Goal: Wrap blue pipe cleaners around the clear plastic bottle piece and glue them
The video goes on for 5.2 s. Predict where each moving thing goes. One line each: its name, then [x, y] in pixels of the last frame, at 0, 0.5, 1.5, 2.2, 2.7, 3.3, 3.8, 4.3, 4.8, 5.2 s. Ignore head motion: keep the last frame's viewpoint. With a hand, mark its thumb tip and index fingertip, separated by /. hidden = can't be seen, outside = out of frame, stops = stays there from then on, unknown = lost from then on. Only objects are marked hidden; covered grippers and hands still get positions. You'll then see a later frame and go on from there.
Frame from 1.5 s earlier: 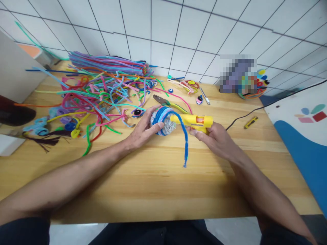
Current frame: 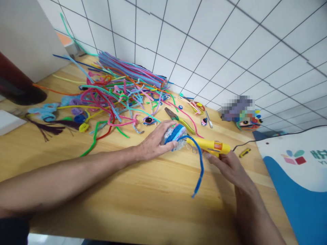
yellow hot glue gun: [214, 146] [215, 147] [216, 146] [227, 125] stops
right hand: [203, 153]/[198, 151] [206, 153]/[201, 152] [204, 152]/[202, 153] [222, 128]/[223, 129] [186, 145]/[188, 134] [184, 138]/[185, 136] [184, 137]/[186, 138] [183, 137]/[186, 138] [184, 137]/[186, 136] [181, 137]/[182, 128]

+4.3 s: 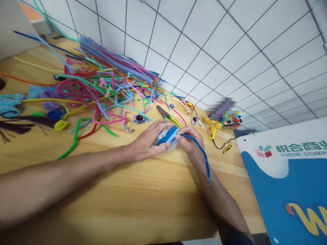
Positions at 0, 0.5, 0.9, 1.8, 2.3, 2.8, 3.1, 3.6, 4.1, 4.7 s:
right hand: [175, 136]/[178, 137] [176, 136]/[178, 134] [173, 135]/[174, 127] [172, 135]/[174, 127] [171, 137]/[173, 128] [173, 135]/[174, 128] [173, 135]/[175, 129] [173, 135]/[175, 128] [173, 134]/[174, 127] [170, 136]/[172, 128]

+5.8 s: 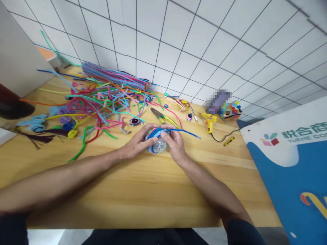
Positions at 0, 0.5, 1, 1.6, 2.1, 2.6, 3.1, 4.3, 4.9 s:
clear plastic bottle piece wrapped in blue pipe cleaners: [157, 140] [158, 140] [158, 140] [158, 135] [157, 133] [156, 133] [157, 135] stops
left hand: [157, 139]/[159, 128] [158, 138]/[159, 128] [159, 139]/[161, 128] [158, 141]/[159, 124] [158, 143]/[160, 124] stops
right hand: [160, 133]/[161, 128] [162, 133]/[162, 127] [160, 133]/[161, 128] [163, 131]/[163, 125] [163, 135]/[162, 135] [164, 133]/[160, 139] [165, 131]/[165, 134] [162, 134]/[166, 127] [161, 134]/[165, 126]

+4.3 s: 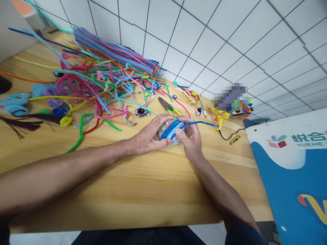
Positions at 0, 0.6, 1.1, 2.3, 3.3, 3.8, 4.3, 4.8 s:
pair of translucent glue sticks: hidden hidden hidden hidden [237, 159] [237, 159] [237, 159] [224, 153]
left hand: [171, 142]/[177, 120] [172, 140]/[176, 120] [172, 139]/[177, 120] [171, 138]/[174, 117] stops
right hand: [176, 129]/[179, 121] [174, 129]/[178, 120] [173, 130]/[177, 121] [173, 129]/[179, 120] [174, 129]/[179, 120] [174, 129]/[179, 121] [188, 134]/[187, 129] [219, 151]/[219, 152]

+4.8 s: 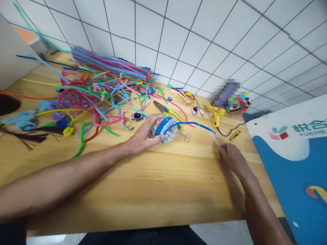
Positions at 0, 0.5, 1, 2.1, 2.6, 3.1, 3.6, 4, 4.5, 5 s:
pair of translucent glue sticks: [225, 150] [221, 153] [198, 70] [188, 84] hidden hidden hidden hidden hidden hidden
right hand: [220, 148]/[220, 149] [220, 150]/[221, 153] [196, 76]/[195, 75] [189, 88]/[185, 86] [188, 122]/[186, 117] [170, 131]/[169, 119] [169, 130]/[169, 121] [167, 131]/[169, 121] [169, 129]/[169, 120] [170, 129]/[169, 121]

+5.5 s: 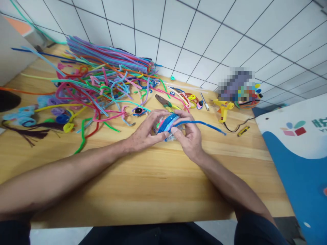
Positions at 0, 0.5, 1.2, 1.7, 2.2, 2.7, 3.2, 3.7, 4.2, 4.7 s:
clear plastic bottle piece wrapped in blue pipe cleaners: [169, 127] [170, 126] [167, 123] [168, 124] [168, 121] [170, 121] [170, 122] [169, 123] [163, 118] [165, 124]
left hand: [169, 135]/[171, 115] [169, 136]/[172, 115] [168, 130]/[166, 111] [167, 132]/[166, 111] [165, 129]/[163, 107] [167, 133]/[166, 106] [168, 135]/[168, 108] [169, 136]/[169, 109] [155, 114]/[153, 102] [148, 107]/[153, 101]
right hand: [172, 127]/[173, 125] [172, 127]/[174, 123] [165, 136]/[175, 115] [165, 137]/[174, 114] [164, 135]/[175, 109] [164, 136]/[174, 107] [164, 138]/[177, 108] [160, 138]/[178, 110] [166, 137]/[174, 113] [164, 139]/[174, 113]

